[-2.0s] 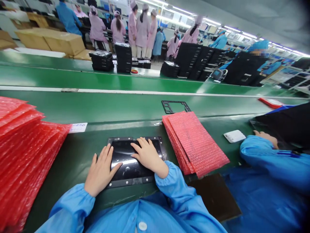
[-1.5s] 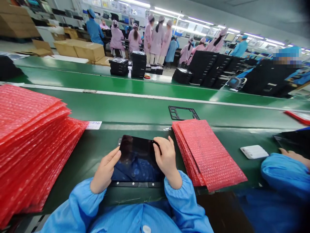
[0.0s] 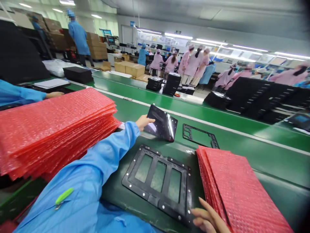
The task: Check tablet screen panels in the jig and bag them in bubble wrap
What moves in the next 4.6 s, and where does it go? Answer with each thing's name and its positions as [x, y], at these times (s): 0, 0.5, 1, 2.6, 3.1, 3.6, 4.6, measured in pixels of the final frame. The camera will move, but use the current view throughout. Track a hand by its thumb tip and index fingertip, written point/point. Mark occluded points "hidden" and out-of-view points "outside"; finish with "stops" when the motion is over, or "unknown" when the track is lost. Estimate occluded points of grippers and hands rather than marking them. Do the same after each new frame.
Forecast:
black tablet screen panel: [161, 123] [161, 123] [142, 116] stops
black tablet screen panel: hidden hidden hidden [184, 163] [163, 190] [167, 158] [170, 160]
red bubble wrap bag: [242, 191] [242, 191] [245, 192] hidden [97, 105] stops
black plastic tablet frame: [200, 137] [200, 137] [200, 137] [200, 137] [200, 137] [200, 137] [163, 126]
left hand: [158, 119]/[157, 118] [159, 114]/[157, 111] [218, 175]/[221, 178] unknown
right hand: [202, 217]/[195, 198] [263, 229]/[253, 215] [230, 196]/[248, 186] [197, 180]/[200, 170] [185, 181]/[178, 170] [200, 172]/[183, 165] [192, 174]/[189, 166]

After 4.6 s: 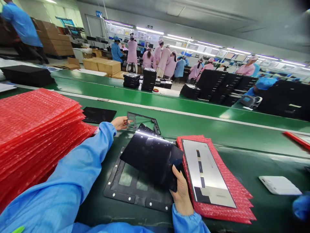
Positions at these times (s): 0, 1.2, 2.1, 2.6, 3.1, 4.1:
black tablet screen panel: [153, 157] [158, 161] [145, 175] [145, 175] [144, 175] [140, 175]
black plastic tablet frame: [143, 124] [128, 176] hidden hidden hidden hidden
left hand: [130, 117]/[131, 118] [121, 150]/[132, 151] [125, 163]/[126, 154] [124, 166]/[124, 157] [124, 165]/[124, 158] [122, 182]/[125, 158]
right hand: [173, 165]/[171, 158] [178, 176]/[178, 165] [163, 179]/[173, 167] [163, 180]/[173, 170] [162, 180]/[171, 170] [155, 183]/[159, 167]

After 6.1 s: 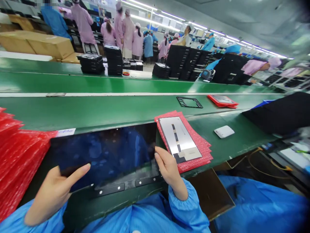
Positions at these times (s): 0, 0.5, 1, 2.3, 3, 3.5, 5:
black tablet screen panel: [104, 155] [113, 112] [112, 109] [30, 111] stops
black tablet screen panel: [179, 138] [179, 138] [179, 135] [123, 155] [124, 150] [131, 146] [130, 147]
right hand: [155, 155]/[151, 146] [173, 148]/[178, 140] [192, 145]/[200, 145] [158, 151]/[146, 179] [147, 143]/[145, 136] [147, 144]/[145, 139] [146, 144]/[145, 139]

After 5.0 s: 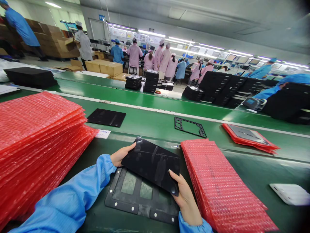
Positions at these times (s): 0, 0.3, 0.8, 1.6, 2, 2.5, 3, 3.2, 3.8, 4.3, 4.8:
black tablet screen panel: [151, 164] [151, 165] [151, 165] [155, 166] [153, 163] [153, 160] [151, 163] [156, 163] [181, 148] [174, 152] [150, 180]
black plastic tablet frame: [190, 127] [190, 127] [190, 127] [190, 127] [190, 127] [176, 122] [172, 123] [167, 124] [153, 180] [150, 182] hidden
left hand: [137, 144]/[142, 152] [137, 144]/[143, 152] [136, 144]/[142, 153] [135, 142]/[142, 151] [146, 122]/[147, 126] [164, 120]/[160, 115] [151, 115]/[152, 116] [139, 119]/[142, 117] [121, 158]/[127, 154] [128, 166]/[128, 158] [128, 167]/[133, 155]
right hand: [170, 169]/[168, 161] [170, 169]/[168, 162] [170, 169]/[168, 162] [170, 170]/[171, 161] [176, 170]/[174, 163] [181, 169]/[177, 161] [181, 172]/[178, 160] [183, 173]/[181, 162] [194, 174]/[192, 168] [182, 191]/[194, 175] [170, 186]/[176, 172]

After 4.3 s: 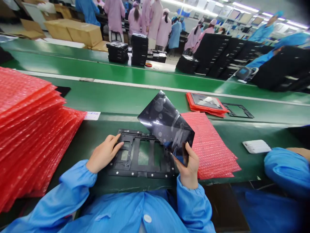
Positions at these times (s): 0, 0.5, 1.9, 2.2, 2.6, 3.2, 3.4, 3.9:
black tablet screen panel: [167, 126] [143, 151] [144, 154] [143, 154] [142, 152] [141, 153] [140, 153] [137, 154]
left hand: [123, 143]/[123, 136] [123, 143]/[127, 132] [123, 150]/[123, 141] [123, 148]/[122, 141] [121, 147]/[121, 141] [125, 161]/[122, 141] [126, 156]/[122, 140] [123, 144]/[129, 145]
right hand: [173, 156]/[184, 143] [164, 153]/[169, 142] unknown

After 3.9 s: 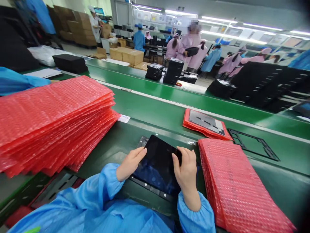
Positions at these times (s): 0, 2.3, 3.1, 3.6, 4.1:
black tablet screen panel: [159, 164] [144, 108] [130, 100] stops
stack of panels in red bubble wrap: [207, 124] [207, 124] [175, 113] [172, 112] [169, 107]
left hand: [147, 150]/[151, 153] [154, 102]/[151, 98] [162, 111]/[161, 111] [159, 108]/[157, 110] [150, 101]/[153, 107]
right hand: [175, 155]/[177, 148] [258, 226]/[241, 206] [189, 114]/[192, 114] unknown

